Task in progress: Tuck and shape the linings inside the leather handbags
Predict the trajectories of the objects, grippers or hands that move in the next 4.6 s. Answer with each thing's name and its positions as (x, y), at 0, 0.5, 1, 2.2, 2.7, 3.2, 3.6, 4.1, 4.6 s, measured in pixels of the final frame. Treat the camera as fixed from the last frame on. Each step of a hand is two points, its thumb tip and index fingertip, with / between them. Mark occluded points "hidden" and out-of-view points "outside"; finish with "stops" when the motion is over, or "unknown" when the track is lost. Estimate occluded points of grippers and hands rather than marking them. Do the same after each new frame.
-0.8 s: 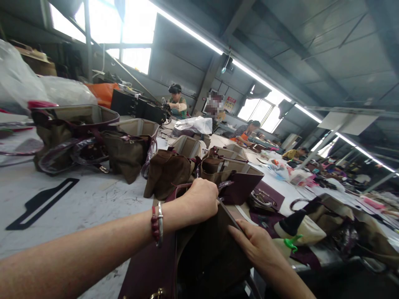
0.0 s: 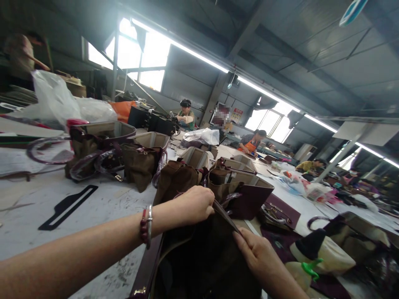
burgundy leather handbag with olive lining: (196, 257) (198, 255) (199, 254) (197, 249) (197, 248) (196, 244) (198, 249) (201, 248) (196, 247)
left hand: (214, 211)/(212, 213) (213, 204)/(209, 209) (213, 204)/(211, 208) (208, 204)/(206, 205) (205, 197)/(201, 201) (207, 197)/(201, 202) (209, 197)/(202, 199) (210, 197)/(206, 198) (204, 197)/(198, 197)
right hand: (234, 232)/(234, 247) (231, 233)/(230, 247) (231, 233)/(234, 250) (221, 216)/(225, 230) (219, 217)/(223, 231) (219, 216)/(222, 230) (220, 216)/(221, 227) (214, 202)/(219, 213) (211, 199)/(211, 207)

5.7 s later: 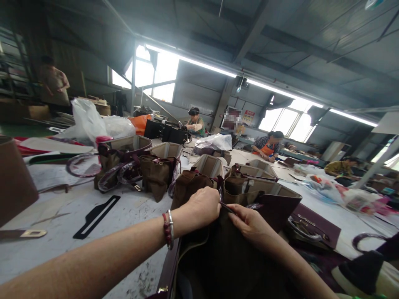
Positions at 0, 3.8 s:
burgundy leather handbag with olive lining: (221, 259) (182, 241)
left hand: (219, 205)/(215, 207) (175, 216)/(177, 211)

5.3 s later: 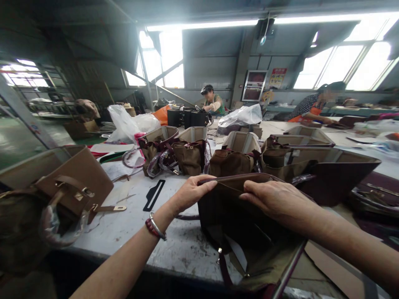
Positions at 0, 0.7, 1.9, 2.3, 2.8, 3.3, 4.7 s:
burgundy leather handbag with olive lining: (249, 237) (243, 209) (242, 210) (243, 209) (249, 213) (247, 222) (252, 228)
left hand: (217, 183)/(219, 181) (218, 177)/(221, 182) (224, 182)/(225, 183) (226, 183)/(225, 188) (228, 186)/(226, 190) (229, 185)/(227, 187) (246, 187)/(234, 192)
right hand: (244, 196)/(252, 198) (244, 176)/(248, 183) (248, 176)/(250, 184) (248, 177)/(251, 184) (251, 177)/(252, 174) (246, 178)/(246, 177) (266, 179)/(267, 174)

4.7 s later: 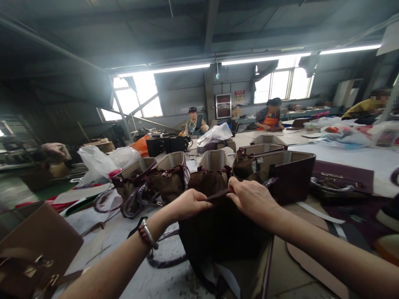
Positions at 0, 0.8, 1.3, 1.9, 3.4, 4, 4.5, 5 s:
burgundy leather handbag with olive lining: (226, 248) (227, 247) (232, 239) (241, 254) (243, 264) (251, 257) (247, 244) (244, 236)
left hand: (214, 206)/(206, 213) (214, 208)/(210, 216) (232, 200)/(232, 206) (225, 214)/(232, 217) (226, 208)/(231, 208) (240, 203)/(249, 203) (239, 201)/(247, 201) (249, 200)/(256, 201)
right hand: (231, 194)/(232, 188) (229, 193)/(228, 195) (236, 198)/(235, 194) (248, 213)/(244, 211) (236, 200)/(235, 200) (263, 214)/(260, 202) (264, 209)/(262, 211) (267, 204)/(267, 210)

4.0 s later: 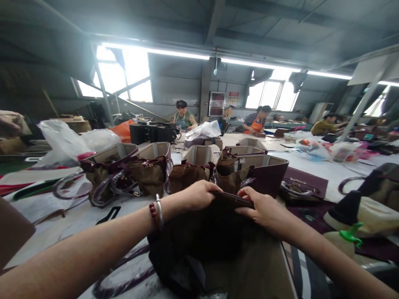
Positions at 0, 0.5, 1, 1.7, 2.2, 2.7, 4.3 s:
burgundy leather handbag with olive lining: (219, 249) (218, 237) (217, 230) (234, 226) (234, 221) (242, 228) (246, 223)
left hand: (217, 199)/(226, 199) (216, 197)/(224, 198) (226, 196)/(232, 198) (237, 191)/(239, 197) (236, 190)/(234, 197) (244, 188)/(238, 195) (248, 186)/(240, 196)
right hand: (237, 210)/(236, 199) (238, 205)/(236, 208) (241, 201)/(241, 206) (248, 198)/(247, 202) (244, 194)/(250, 202) (253, 202)/(257, 208) (251, 195)/(253, 195)

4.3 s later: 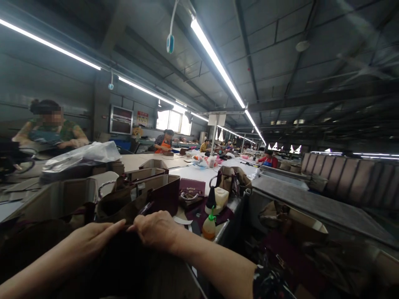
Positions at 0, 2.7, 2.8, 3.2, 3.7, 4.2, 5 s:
burgundy leather handbag with olive lining: (142, 199) (142, 199) (142, 199) (142, 199) (142, 199) (144, 199) (169, 213)

